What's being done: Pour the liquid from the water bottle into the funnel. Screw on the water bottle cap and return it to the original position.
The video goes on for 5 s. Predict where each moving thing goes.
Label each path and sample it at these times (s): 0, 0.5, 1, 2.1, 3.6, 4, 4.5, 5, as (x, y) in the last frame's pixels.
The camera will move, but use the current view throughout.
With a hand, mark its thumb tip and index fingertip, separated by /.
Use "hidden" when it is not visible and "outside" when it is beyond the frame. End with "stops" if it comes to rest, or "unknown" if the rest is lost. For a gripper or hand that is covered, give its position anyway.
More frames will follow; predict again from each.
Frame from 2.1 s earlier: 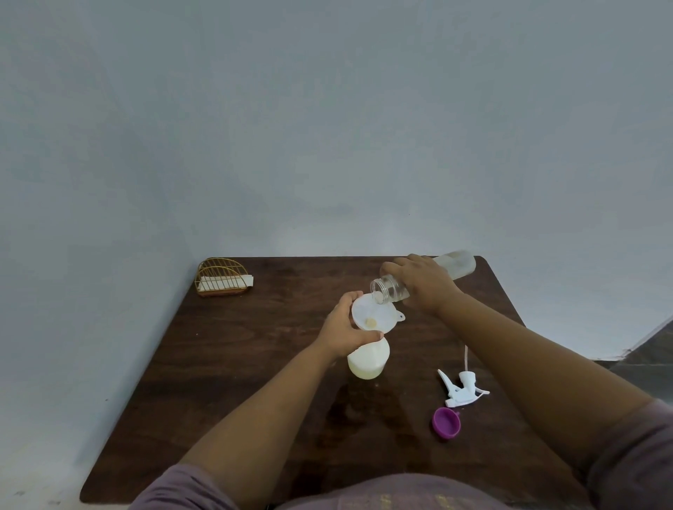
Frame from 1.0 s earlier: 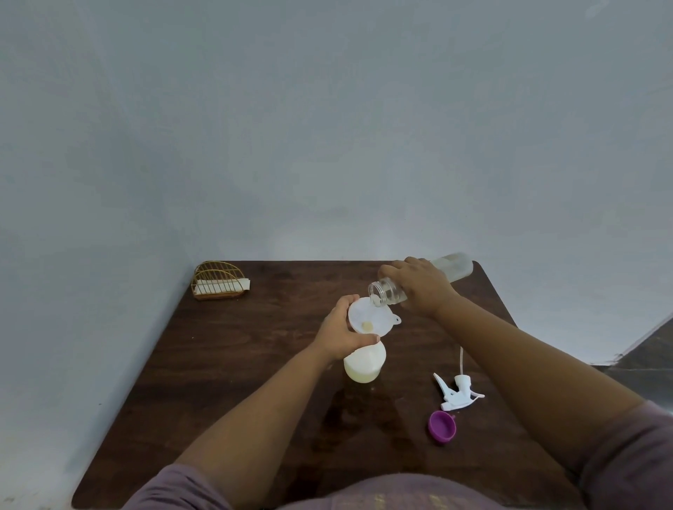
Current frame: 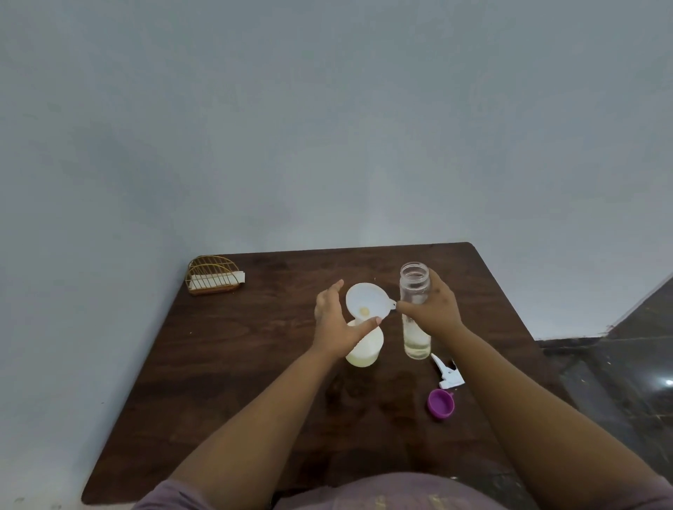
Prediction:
clear water bottle: (416, 313) (383, 369) (336, 385) (291, 392) (280, 389) stops
purple bottle cap: (441, 404) (441, 404) (432, 401) (272, 356) (268, 359) stops
left hand: (379, 319)/(341, 281) (397, 366)/(380, 341) (357, 378)/(352, 356) (292, 384)/(293, 349) (295, 388)/(296, 355) stops
right hand: (393, 305)/(408, 279) (366, 357)/(381, 344) (420, 396)/(437, 379) (267, 362)/(273, 339) (273, 376)/(279, 345) (282, 375)/(275, 340) (272, 375)/(278, 345) (272, 375)/(277, 342)

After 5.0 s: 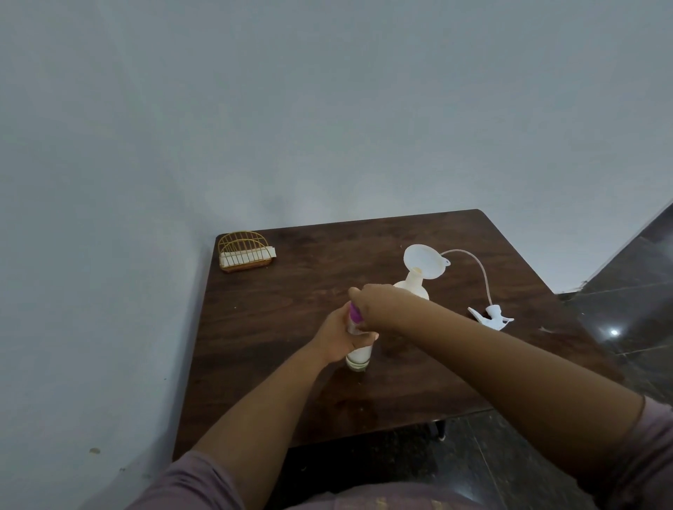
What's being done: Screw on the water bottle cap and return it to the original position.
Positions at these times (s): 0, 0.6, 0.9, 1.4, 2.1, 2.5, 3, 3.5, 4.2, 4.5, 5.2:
clear water bottle: (359, 341) (358, 341) (356, 341) (357, 349) (359, 353) (359, 345) (358, 345) (358, 355) (358, 357) (360, 357) (357, 362)
left hand: (374, 337)/(371, 309) (372, 339)/(368, 312) (370, 336)/(367, 308) (367, 338)/(366, 317) (371, 330)/(366, 314) (375, 337)/(371, 314) (369, 339)/(367, 314) (369, 348)/(362, 315) (374, 335)/(364, 322) (375, 333)/(363, 312) (375, 348)/(368, 310)
right hand: (359, 326)/(353, 298) (359, 329)/(346, 297) (348, 323)/(353, 299) (342, 316)/(346, 299) (349, 299)/(358, 298) (346, 313)/(357, 296) (353, 322)/(350, 293) (340, 315)/(349, 306) (342, 303)/(358, 307) (345, 301)/(363, 309) (342, 317)/(348, 292)

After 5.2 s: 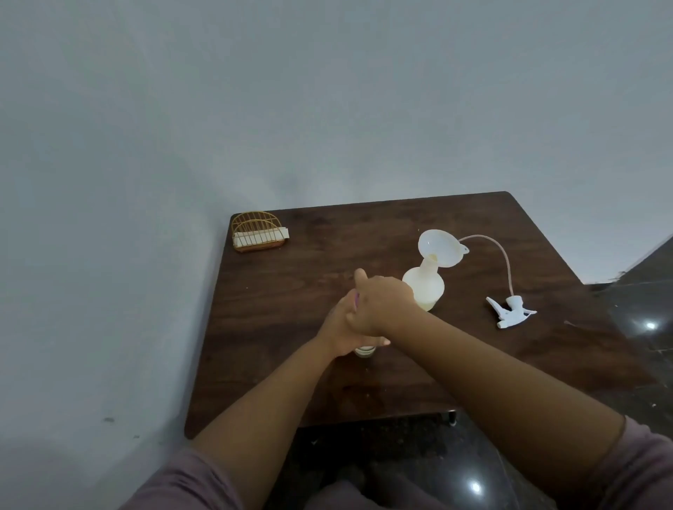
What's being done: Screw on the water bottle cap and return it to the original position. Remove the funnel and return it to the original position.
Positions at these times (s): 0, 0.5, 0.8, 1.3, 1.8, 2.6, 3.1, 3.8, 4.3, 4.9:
clear water bottle: (365, 348) (358, 301) (342, 250) (315, 201) stops
purple bottle cap: (356, 300) (356, 262) (340, 209) (311, 169) stops
left hand: (384, 336)/(378, 297) (378, 292)/(366, 271) (358, 237)/(342, 216) (323, 186)/(310, 176) (322, 191)/(307, 175) (379, 210)/(355, 188) (444, 270)/(425, 256) (440, 269)/(425, 256) (439, 270)/(423, 260) (440, 271)/(421, 261)
right hand: (350, 304)/(358, 278) (351, 277)/(348, 247) (339, 220)/(329, 198) (313, 177)/(302, 161) (315, 184)/(302, 161) (379, 185)/(384, 154) (446, 236)/(447, 234) (452, 230)/(449, 227) stops

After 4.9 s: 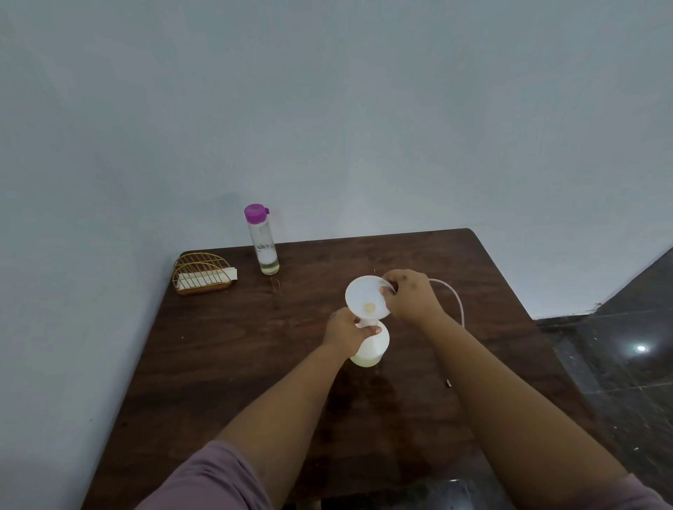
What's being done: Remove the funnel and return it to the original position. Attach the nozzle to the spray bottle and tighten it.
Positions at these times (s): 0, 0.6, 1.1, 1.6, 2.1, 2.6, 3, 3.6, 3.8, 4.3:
white plastic funnel: (369, 299) (366, 260) (330, 231) (329, 254) (323, 258) stops
white spray nozzle with tube: (448, 383) (448, 383) (448, 383) (448, 383) (448, 383) (448, 383) (463, 366) (460, 388) (448, 376) (459, 409)
left hand: (380, 327)/(364, 313) (346, 255)/(345, 256) (315, 223)/(319, 221) (323, 246)/(319, 238) (325, 262)/(300, 243) (353, 266)/(350, 259) (407, 313)/(405, 302) (407, 357)/(406, 346) (377, 350)/(375, 340) (356, 333)/(342, 309)
right hand: (387, 286)/(385, 282) (385, 246)/(379, 255) (349, 233)/(348, 231) (341, 254)/(336, 244) (344, 259)/(341, 243) (383, 285)/(382, 267) (443, 381)/(462, 344) (445, 403)/(460, 380) (433, 397)/(444, 365) (456, 437)/(456, 401)

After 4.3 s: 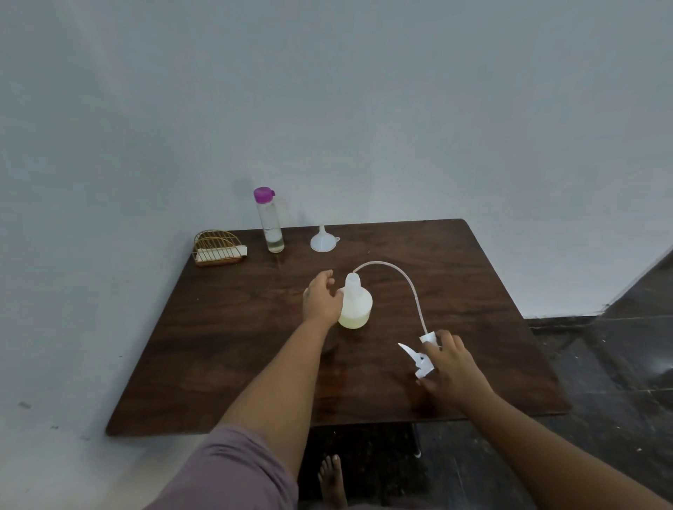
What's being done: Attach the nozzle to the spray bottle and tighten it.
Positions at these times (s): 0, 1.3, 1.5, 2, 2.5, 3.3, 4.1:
white spray nozzle with tube: (424, 356) (422, 286) (420, 262) (416, 238) (420, 240) (404, 275) (368, 241)
left hand: (339, 290)/(329, 271) (355, 287)/(355, 264) (349, 271)/(353, 257) (341, 257)/(341, 250) (349, 265)/(347, 258) (358, 293)/(353, 247) (368, 287)/(357, 252)
right hand: (419, 379)/(423, 352) (412, 282)/(413, 274) (410, 255)/(408, 242) (390, 226)/(387, 210) (395, 227)/(386, 215) (386, 261)/(366, 252) (354, 234)/(341, 223)

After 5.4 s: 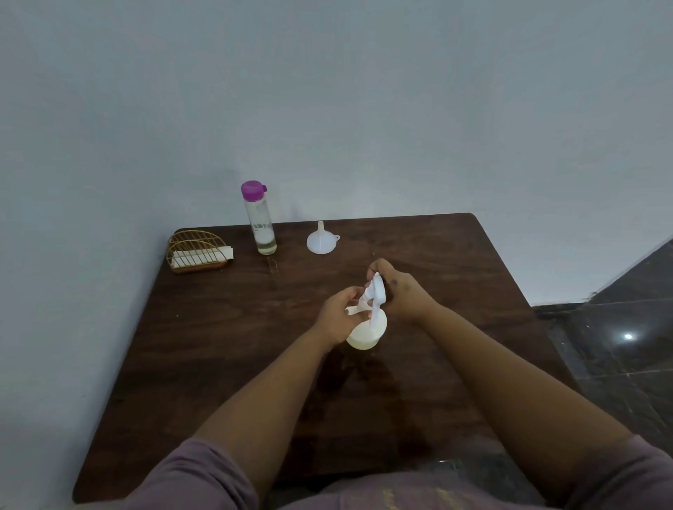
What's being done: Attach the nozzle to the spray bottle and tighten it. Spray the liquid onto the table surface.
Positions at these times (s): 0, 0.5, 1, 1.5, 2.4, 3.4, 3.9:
white spray nozzle with tube: (374, 294) (367, 302) (355, 302) (362, 283) (365, 288) (369, 293) (399, 347)
translucent white spray bottle: (367, 329) (367, 329) (367, 329) (367, 329) (367, 329) (372, 346) (432, 439)
left hand: (373, 308)/(370, 293) (367, 314)/(364, 298) (361, 317)/(363, 298) (366, 318)/(362, 300) (372, 328)/(368, 304) (394, 360)/(377, 312) (455, 435)/(423, 398)
right hand: (371, 304)/(371, 278) (364, 304)/(359, 293) (363, 304)/(369, 295) (339, 294)/(362, 303) (343, 305)/(351, 280) (349, 291)/(357, 284) (378, 369)/(386, 369)

